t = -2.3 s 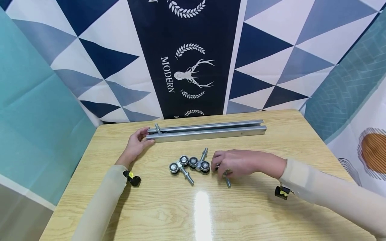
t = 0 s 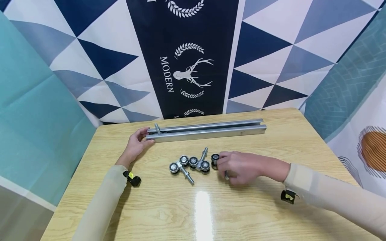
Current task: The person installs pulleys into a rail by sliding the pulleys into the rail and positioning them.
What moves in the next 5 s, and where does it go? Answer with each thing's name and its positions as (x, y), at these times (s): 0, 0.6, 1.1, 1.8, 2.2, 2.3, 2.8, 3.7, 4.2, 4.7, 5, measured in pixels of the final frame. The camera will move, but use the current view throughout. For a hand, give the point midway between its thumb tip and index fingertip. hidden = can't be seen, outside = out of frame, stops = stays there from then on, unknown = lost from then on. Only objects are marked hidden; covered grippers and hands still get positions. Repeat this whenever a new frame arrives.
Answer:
right hand: (233, 179) (231, 171) (231, 164) (226, 149) (225, 148) (224, 147) (223, 145) (221, 153) (224, 154) stops

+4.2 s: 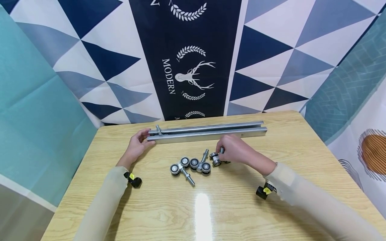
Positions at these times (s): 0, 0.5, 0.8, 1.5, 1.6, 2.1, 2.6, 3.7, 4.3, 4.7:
metal four-wheel pulley with bolt: (219, 158) (219, 159) (218, 159) (222, 155) (225, 154) (233, 147) (241, 141) (261, 128) (270, 124) (274, 121)
right hand: (225, 156) (226, 156) (226, 156) (230, 153) (233, 151) (243, 143) (250, 136) (268, 121) (277, 118) (281, 116)

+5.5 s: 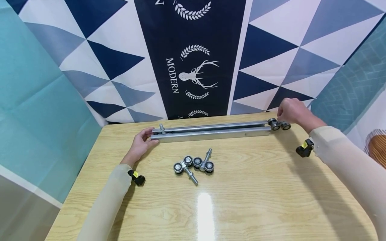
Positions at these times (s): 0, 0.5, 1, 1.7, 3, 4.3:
metal four-wheel pulley with bolt: (279, 124) (277, 129) (277, 129) (277, 128) (276, 128) (266, 125)
right hand: (285, 119) (282, 123) (281, 122) (284, 116) (283, 117) (273, 115)

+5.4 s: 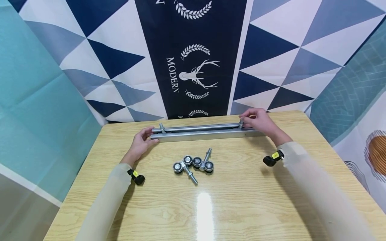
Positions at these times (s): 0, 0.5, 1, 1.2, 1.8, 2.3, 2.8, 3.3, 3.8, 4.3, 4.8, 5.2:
metal four-wheel pulley with bolt: (241, 126) (228, 126) (213, 127) (207, 127) (202, 127) (201, 127) (207, 126) (201, 127) (201, 127) (204, 127) (199, 127) (190, 127)
right hand: (247, 118) (233, 119) (218, 121) (213, 121) (206, 121) (206, 121) (212, 120) (205, 121) (205, 121) (208, 120) (203, 120) (194, 122)

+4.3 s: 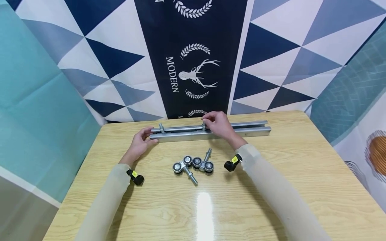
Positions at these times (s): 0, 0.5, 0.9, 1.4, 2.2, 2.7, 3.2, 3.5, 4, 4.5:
metal four-wheel pulley with bolt: (204, 127) (199, 127) (190, 127) stops
right hand: (208, 120) (202, 120) (194, 122) (195, 121) (195, 120) (197, 129) (204, 140) (208, 145) (210, 156) (213, 155)

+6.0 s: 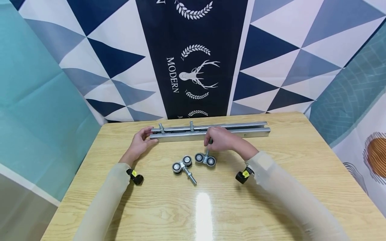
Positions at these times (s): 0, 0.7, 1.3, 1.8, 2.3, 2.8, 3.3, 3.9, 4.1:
right hand: (213, 147) (215, 149) (215, 151) (215, 155) (210, 154) (207, 152) (210, 156) (213, 156) (214, 156)

